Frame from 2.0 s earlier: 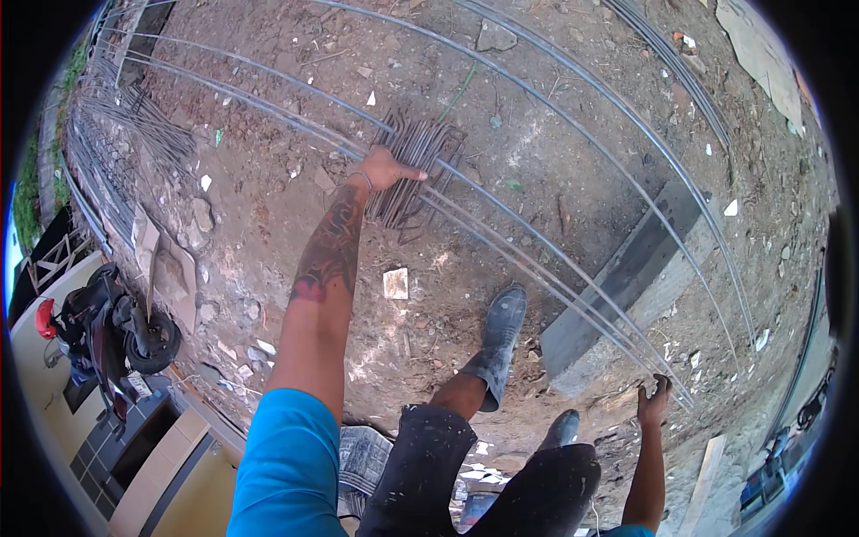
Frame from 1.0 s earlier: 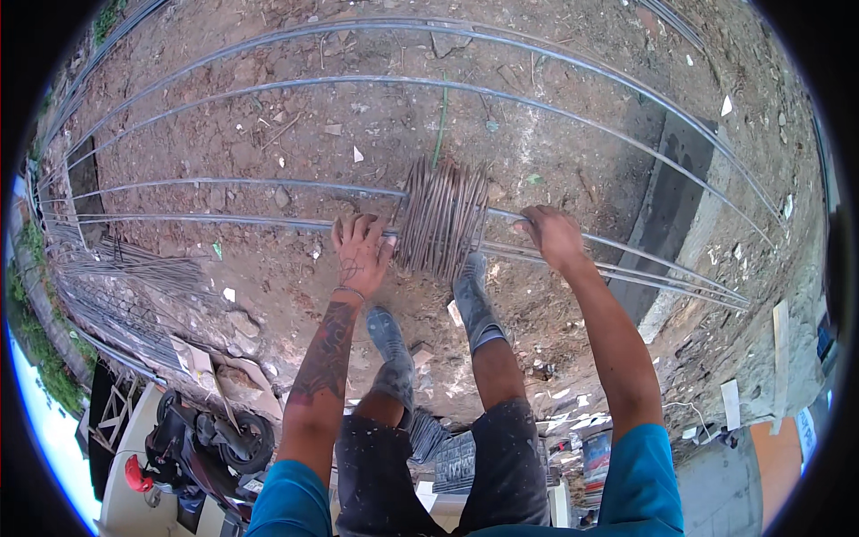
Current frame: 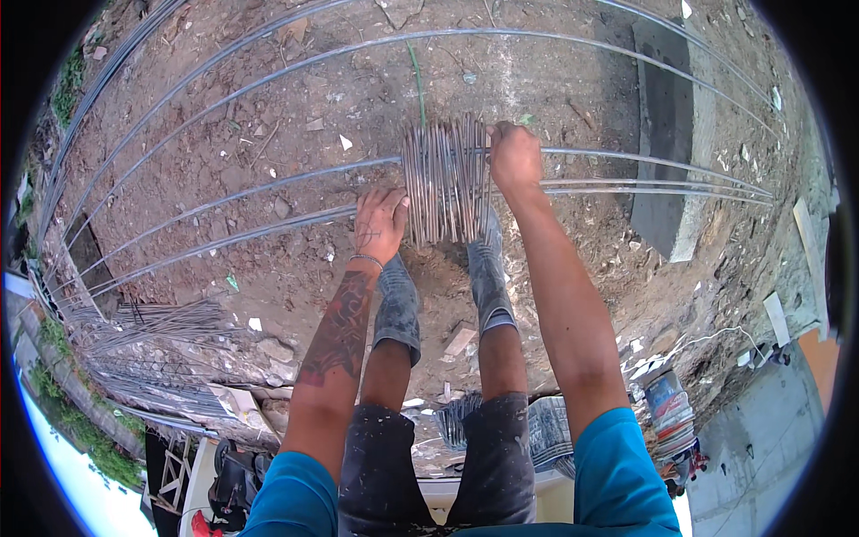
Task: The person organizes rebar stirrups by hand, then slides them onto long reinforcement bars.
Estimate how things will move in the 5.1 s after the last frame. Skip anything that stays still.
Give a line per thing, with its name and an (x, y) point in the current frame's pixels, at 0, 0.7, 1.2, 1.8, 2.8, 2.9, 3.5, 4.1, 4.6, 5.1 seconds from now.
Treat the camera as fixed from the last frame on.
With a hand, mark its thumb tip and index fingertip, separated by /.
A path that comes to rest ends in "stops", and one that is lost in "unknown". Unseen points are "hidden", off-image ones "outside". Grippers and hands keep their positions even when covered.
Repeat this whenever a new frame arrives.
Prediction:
large bundle of rebar stirrups: (444, 181) (444, 181) (444, 181) (444, 181) (442, 151) (438, 149) (438, 151) (459, 144) stops
small bunch of rebar stirrups: hidden hidden hidden hidden hidden hidden hidden (313, 176) (145, 246) (141, 246)
long steel reinforcement bar: (443, 156) (438, 155) (441, 137) (438, 107) (385, 147) stops
pair of long steel reinforcement bars: (443, 196) (438, 191) (437, 207) (434, 199) (430, 215) stops
left hand: (406, 200)/(402, 192) (397, 191)/(392, 183) (372, 152)/(371, 140) (370, 120)/(362, 98) (419, 139)/(417, 150) (407, 132)/(408, 144) (412, 157)/(414, 169) (334, 175)/(338, 180) (153, 237)/(158, 238) (140, 239)/(148, 242)
right hand: (493, 127)/(497, 135) (510, 195)/(522, 198) (524, 182)/(520, 182) (520, 178)/(510, 180) (479, 159)/(484, 162) (474, 159)/(482, 164) (456, 162)/(494, 133) (379, 187)/(398, 154) (171, 241)/(174, 231) (171, 246)/(178, 241)

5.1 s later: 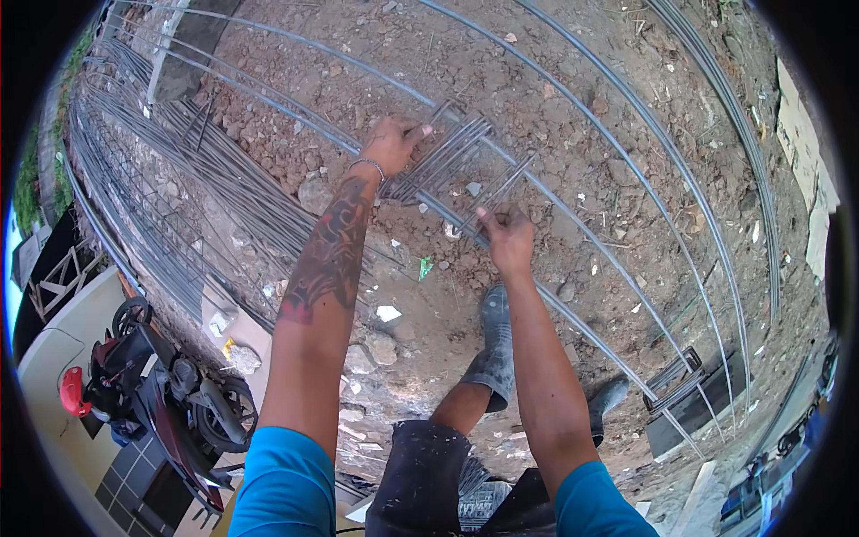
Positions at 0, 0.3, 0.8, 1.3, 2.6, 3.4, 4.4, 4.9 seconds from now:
large bundle of rebar stirrups: (672, 380) (672, 380) (672, 380) (672, 380) (656, 358) (673, 375) stops
left hand: (430, 129)/(416, 135) (376, 98)/(375, 98) (497, 290)/(499, 265) (650, 404)/(650, 379) (660, 361)/(649, 352) (662, 387)/(667, 378) (662, 388)/(657, 385) (667, 376)/(663, 370)
right hand: (480, 211)/(489, 215) (479, 215)/(486, 212) (528, 338)/(538, 329) (667, 404)/(672, 404) (680, 396)/(676, 392) (688, 404)/(684, 399) (673, 387)/(670, 385) (671, 390)/(677, 380)

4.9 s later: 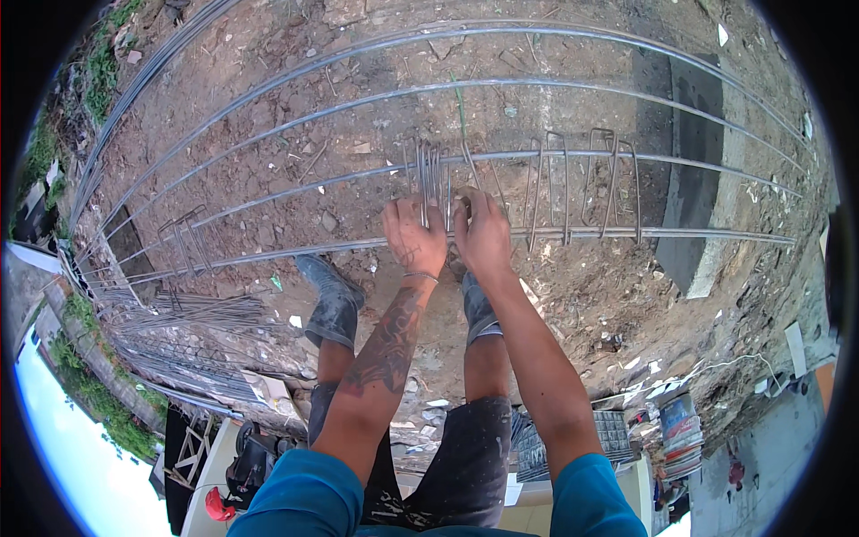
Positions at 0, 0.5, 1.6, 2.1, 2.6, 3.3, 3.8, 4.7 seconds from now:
large bundle of rebar stirrups: (429, 188) (385, 210) (312, 222) (348, 217) (406, 209) (400, 204) hidden hidden
few rectangular rebar stirrups: (611, 185) (611, 185) (611, 185) (611, 185) (611, 185) (656, 184) (603, 181) hidden
left hand: (430, 202)/(417, 201) (383, 205)/(387, 210) (239, 228)/(227, 231) (274, 224)/(279, 226) (303, 230)/(285, 216) (560, 215)/(549, 182) (344, 375)/(332, 364) (186, 310)/(189, 306)
right hand: (463, 209)/(473, 187) (401, 205)/(407, 197) (321, 212)/(329, 210) (356, 208)/(366, 209) (416, 205)/(426, 191) (651, 203)/(654, 200) (587, 213)/(608, 194) (201, 288)/(210, 272)

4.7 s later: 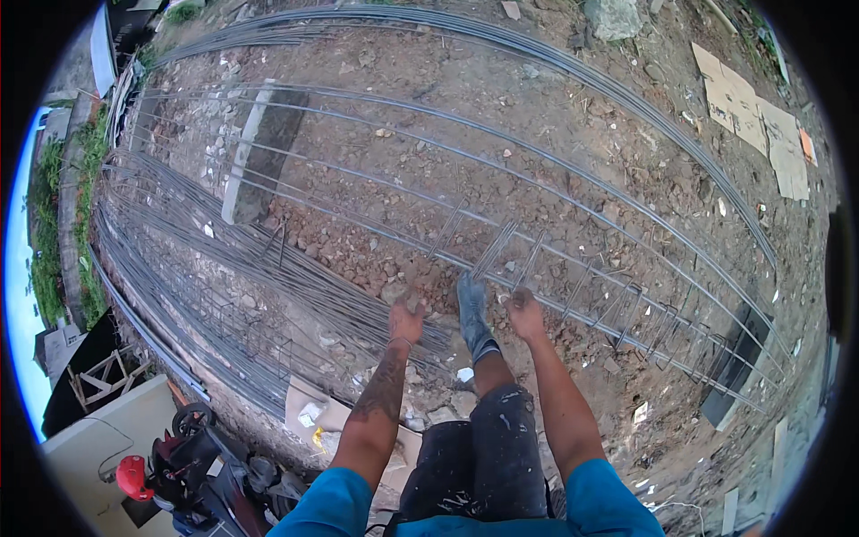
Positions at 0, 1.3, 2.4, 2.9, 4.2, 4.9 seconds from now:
small bunch of rebar stirrups: (493, 251) (286, 177) (277, 178) (275, 172) (264, 169) (264, 172)
left hand: (424, 302)/(411, 296) (260, 171)/(261, 172) (273, 165)/(271, 164) (272, 175)/(271, 175) (273, 181)/(269, 180) (332, 192)/(328, 178)
right hand: (505, 303)/(515, 294) (287, 169)/(296, 175) (308, 175)/(322, 169) (307, 188)/(321, 183) (535, 294)/(543, 296) (409, 243)/(420, 242)

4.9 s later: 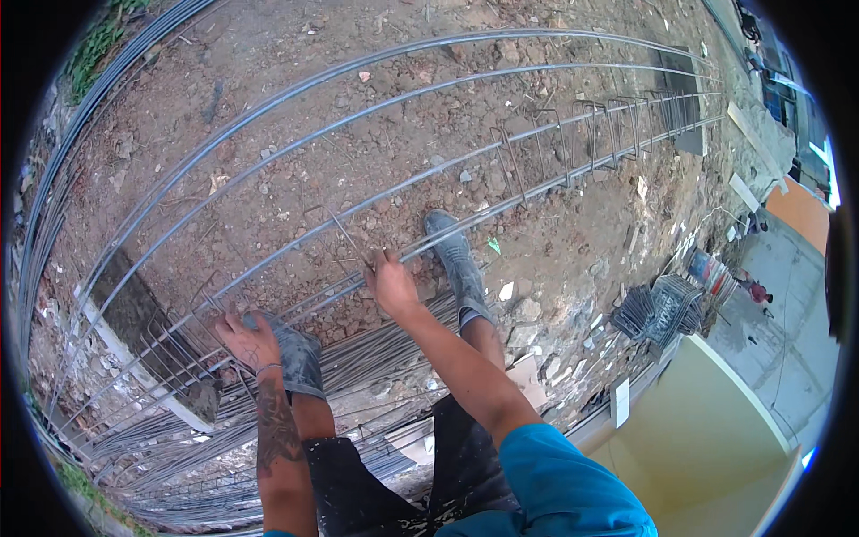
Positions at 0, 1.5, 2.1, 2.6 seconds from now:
left hand: (256, 311)/(236, 304) (460, 183)/(444, 188) (482, 199)/(467, 198) (349, 364)/(340, 360)
right hand: (379, 264)/(387, 251) (534, 168)/(532, 154) (557, 197)/(571, 182) (528, 256)/(538, 239)

